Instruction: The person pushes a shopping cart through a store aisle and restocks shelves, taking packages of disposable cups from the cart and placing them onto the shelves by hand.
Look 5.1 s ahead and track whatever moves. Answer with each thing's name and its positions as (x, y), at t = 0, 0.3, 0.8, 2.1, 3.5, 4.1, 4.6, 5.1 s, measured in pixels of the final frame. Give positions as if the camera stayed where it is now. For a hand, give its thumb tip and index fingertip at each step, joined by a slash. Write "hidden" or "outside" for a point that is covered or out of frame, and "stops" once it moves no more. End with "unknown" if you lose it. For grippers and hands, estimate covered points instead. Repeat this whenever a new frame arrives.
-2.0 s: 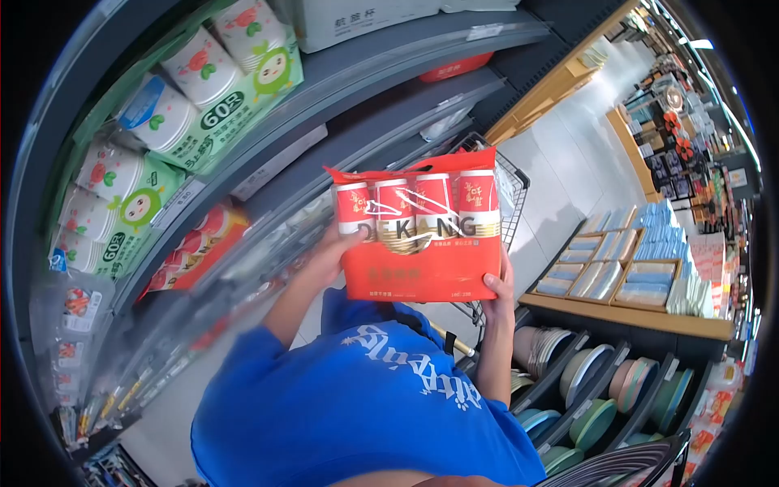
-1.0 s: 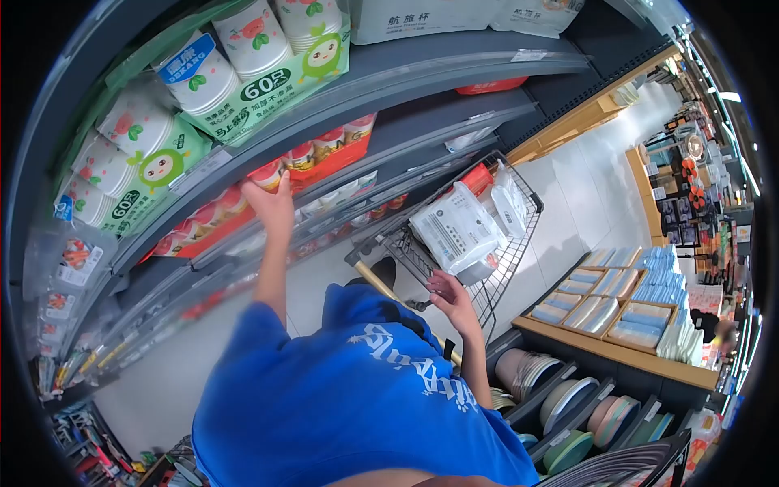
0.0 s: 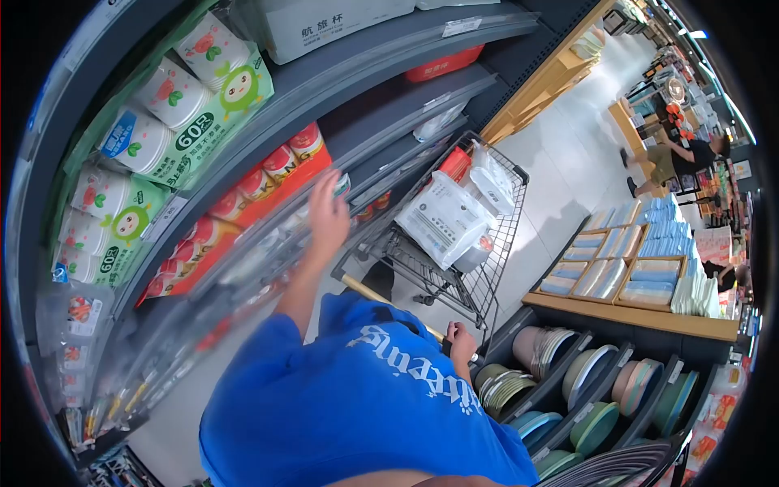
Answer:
wire shopping cart: (444, 241) (444, 242) (443, 245) (409, 269) (303, 351) (266, 368) (240, 374) (238, 372)
left hand: (341, 201)/(330, 169) (345, 132)/(311, 120) (382, 243)/(381, 223) (331, 291)/(327, 270) (228, 363)/(228, 358) (202, 374)/(203, 369) (184, 377)/(186, 374) (180, 376)/(182, 372)
right hand: (451, 325)/(454, 328) (452, 325)/(454, 327) (452, 325)/(455, 326) (403, 355)/(427, 356) (305, 424)/(321, 424) (274, 438)/(285, 437) (251, 439)/(261, 441) (249, 437)/(259, 439)

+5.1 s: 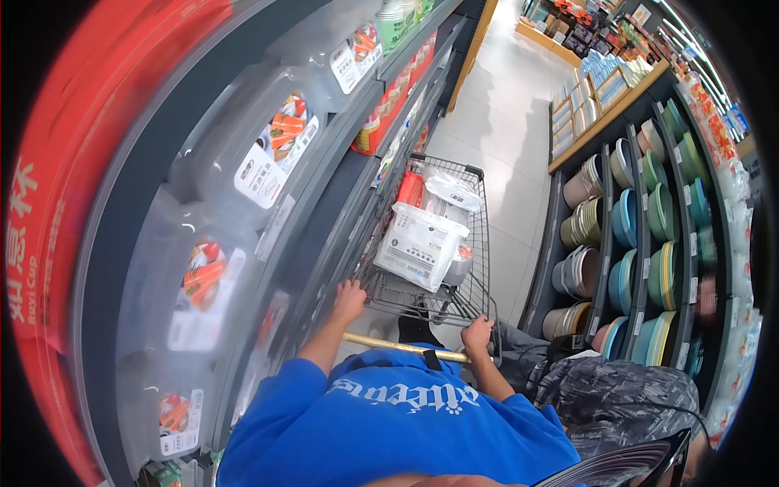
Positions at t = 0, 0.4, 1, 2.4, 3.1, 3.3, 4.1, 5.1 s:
wire shopping cart: (424, 256) (440, 233) (461, 193) (488, 137) (489, 103) (489, 94) (498, 77) (499, 86)
left hand: (358, 306)/(359, 299) (369, 288)/(371, 281) (393, 249)/(391, 246) (429, 184)/(427, 185) (442, 145)/(441, 145) (445, 132)/(443, 132) (455, 110)/(453, 110) (468, 108)/(465, 109)
right hand: (471, 329)/(482, 320) (478, 310)/(490, 300) (489, 272)/(502, 260) (512, 205)/(522, 196) (518, 172)/(527, 164) (517, 161)/(527, 154) (523, 139)/(530, 133) (535, 114)/(535, 121)

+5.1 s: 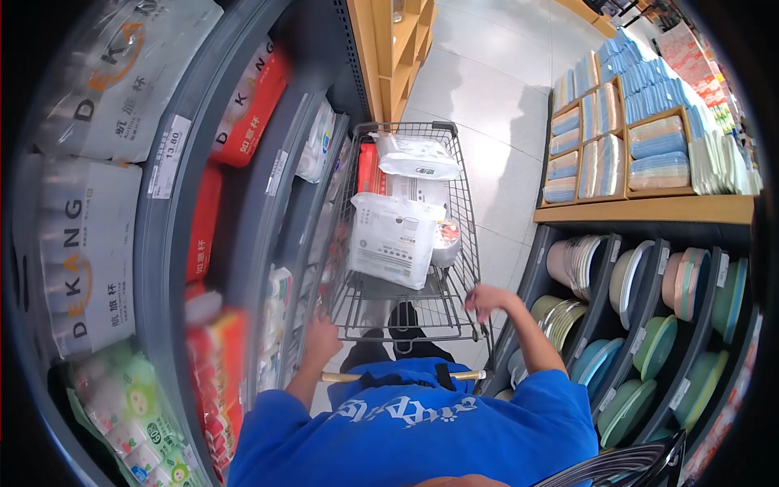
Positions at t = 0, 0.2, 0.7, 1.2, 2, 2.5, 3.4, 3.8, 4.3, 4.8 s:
wire shopping cart: (403, 250) (405, 245) (393, 243) (312, 384) (312, 384) (312, 384) (312, 384) (312, 384) (370, 285) (358, 296)
white DEKANG pack of plastic cups: (394, 240) (394, 240) (398, 235) (429, 232) (381, 271) (376, 324) (105, 261) (107, 285) stops
left hand: (334, 340)/(332, 334) (339, 341)/(338, 335) (339, 343)/(336, 337) (367, 350)/(355, 311) (259, 376)/(272, 341) (244, 421)/(193, 426) (93, 361)/(72, 377) (115, 392)/(101, 434) (319, 357)/(314, 338) (318, 348)/(314, 338)
right hand: (464, 312)/(469, 307) (434, 261)/(440, 254) (407, 251)/(421, 237) (406, 327)/(443, 298) (412, 395)/(435, 351) (430, 378)/(464, 348) (405, 370)/(413, 349) (446, 375)/(461, 351) (467, 352)/(478, 342) (454, 376)/(468, 369)

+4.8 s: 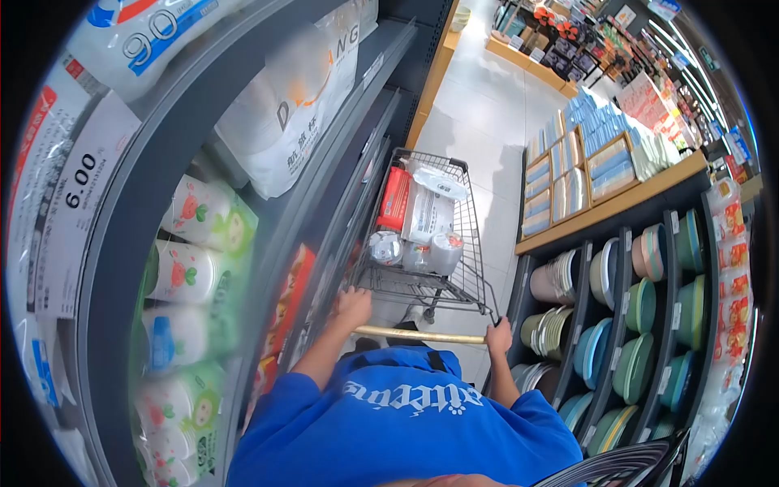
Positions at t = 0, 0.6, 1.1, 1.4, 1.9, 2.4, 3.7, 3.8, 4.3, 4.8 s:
wire shopping cart: (420, 243) (421, 265) (431, 296) (426, 325) (404, 366) (374, 417) outside outside outside outside
left hand: (368, 307)/(364, 299) (365, 314)/(359, 310) (366, 334)/(356, 331) (360, 362)/(348, 358) (348, 409)/(333, 403) (335, 450)/(321, 444) outside outside outside outside
right hand: (492, 326)/(502, 320) (487, 348)/(497, 347) (477, 369)/(491, 364) (470, 393)/(484, 388) (458, 417)/(466, 414) (446, 459)/(449, 458) outside outside outside outside

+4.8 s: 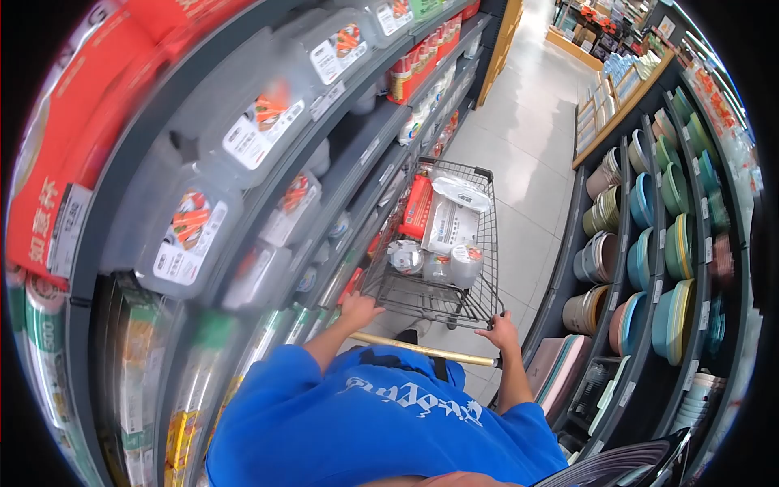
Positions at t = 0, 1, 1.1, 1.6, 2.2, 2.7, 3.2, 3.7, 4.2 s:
wire shopping cart: (436, 252) (401, 287) (402, 285) (425, 254) (455, 208) (465, 183) (475, 151) (485, 126) (495, 109)
left hand: (384, 312)/(369, 307) (341, 343)/(328, 337) (341, 340)/(328, 335) (361, 307)/(346, 304) (395, 257)/(382, 255) (405, 224)/(392, 223) (422, 186)/(409, 186) (443, 155)/(430, 156) (459, 133)/(446, 133)
right hand: (477, 333)/(494, 326) (437, 373)/(457, 368) (436, 371)/(456, 364) (453, 339)/(473, 333) (483, 285)/(500, 282) (490, 253)/(506, 251) (502, 218)/(516, 219) (528, 190)/(532, 189) (540, 165)/(543, 165)

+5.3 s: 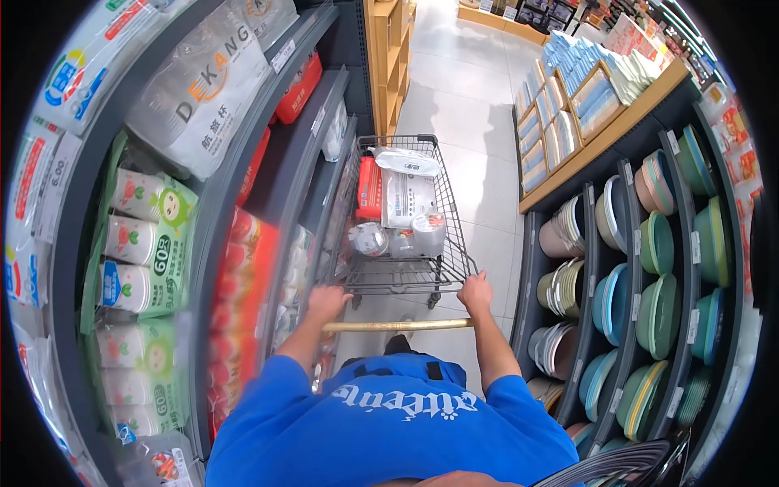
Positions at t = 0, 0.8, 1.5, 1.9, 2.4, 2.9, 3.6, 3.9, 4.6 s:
wire shopping cart: (400, 226) (405, 194) (403, 193) (405, 190) (405, 191) (416, 219) stops
clear cup pack with multicolored ring logo: (407, 162) (407, 162) (407, 162) (407, 162) (411, 160) (449, 222) (416, 209) (425, 224) (436, 218)
left hand: (352, 297)/(337, 298) (362, 269)/(348, 266) (390, 195)/(382, 195) (400, 180)/(381, 178) (390, 138)/(387, 145) (370, 198)/(409, 197) (376, 222)/(359, 200) (387, 222)/(376, 208) (397, 220)/(393, 201)
right hand: (469, 289)/(472, 285) (477, 260)/(481, 255) (476, 256)/(479, 251) (473, 257)/(479, 249) (468, 262)/(476, 253) (445, 201)/(440, 200) (468, 202)/(476, 166) (472, 201)/(479, 173) (478, 187)/(484, 157)

